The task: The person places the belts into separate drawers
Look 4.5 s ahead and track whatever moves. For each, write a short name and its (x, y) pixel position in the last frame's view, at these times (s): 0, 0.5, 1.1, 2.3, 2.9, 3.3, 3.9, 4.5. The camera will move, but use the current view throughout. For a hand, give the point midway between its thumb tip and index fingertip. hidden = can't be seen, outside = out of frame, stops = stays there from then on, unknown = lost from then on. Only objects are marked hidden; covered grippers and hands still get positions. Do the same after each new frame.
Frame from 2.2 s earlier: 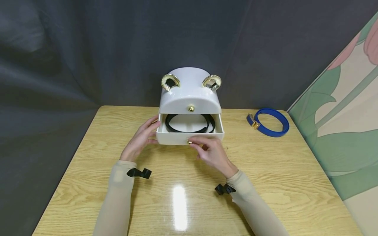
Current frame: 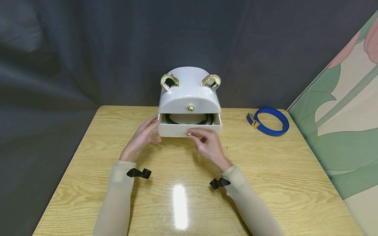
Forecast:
white rectangular drawer with gold knob: (190, 128) (190, 128) (189, 126) (189, 124) (189, 123) stops
right hand: (192, 135) (192, 133) (192, 132) (192, 128) (192, 128) (192, 126) stops

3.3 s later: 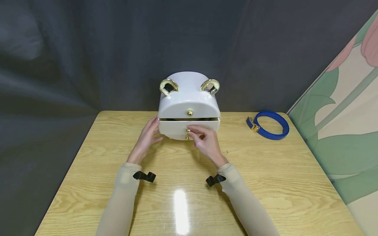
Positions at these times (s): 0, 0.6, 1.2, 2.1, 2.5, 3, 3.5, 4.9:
left hand: (161, 116) (162, 117) (163, 118) (163, 119) (163, 119) (165, 122) stops
right hand: (191, 131) (191, 129) (192, 128) (192, 127) (194, 129) (193, 137) (191, 138) (190, 138)

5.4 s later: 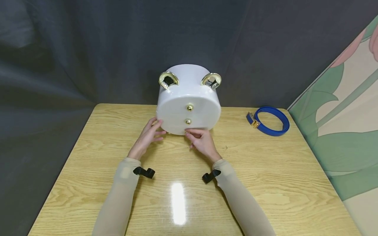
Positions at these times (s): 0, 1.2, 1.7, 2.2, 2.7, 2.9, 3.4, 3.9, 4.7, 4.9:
right hand: (189, 132) (189, 133) (190, 135) (191, 134) (189, 134) (189, 135) (189, 137) (189, 140) (188, 145) (189, 147)

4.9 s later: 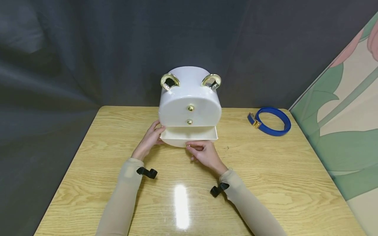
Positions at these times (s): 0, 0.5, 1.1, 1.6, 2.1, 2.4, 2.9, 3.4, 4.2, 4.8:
right hand: (190, 147) (191, 151) (191, 154) (191, 155) (193, 155) (199, 145) (208, 134) (229, 120) (243, 118) (256, 120)

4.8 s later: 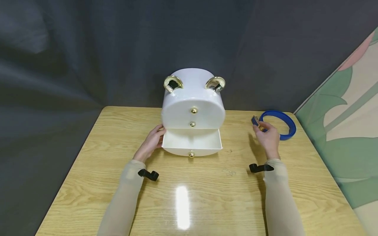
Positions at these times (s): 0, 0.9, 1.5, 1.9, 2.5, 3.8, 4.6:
blue belt with gold buckle: (276, 125) (276, 125) (275, 125) (274, 125) (273, 126) (264, 126) (255, 129)
right hand: (260, 123) (266, 122) (266, 123) (264, 127) (264, 129) (262, 131) (258, 137)

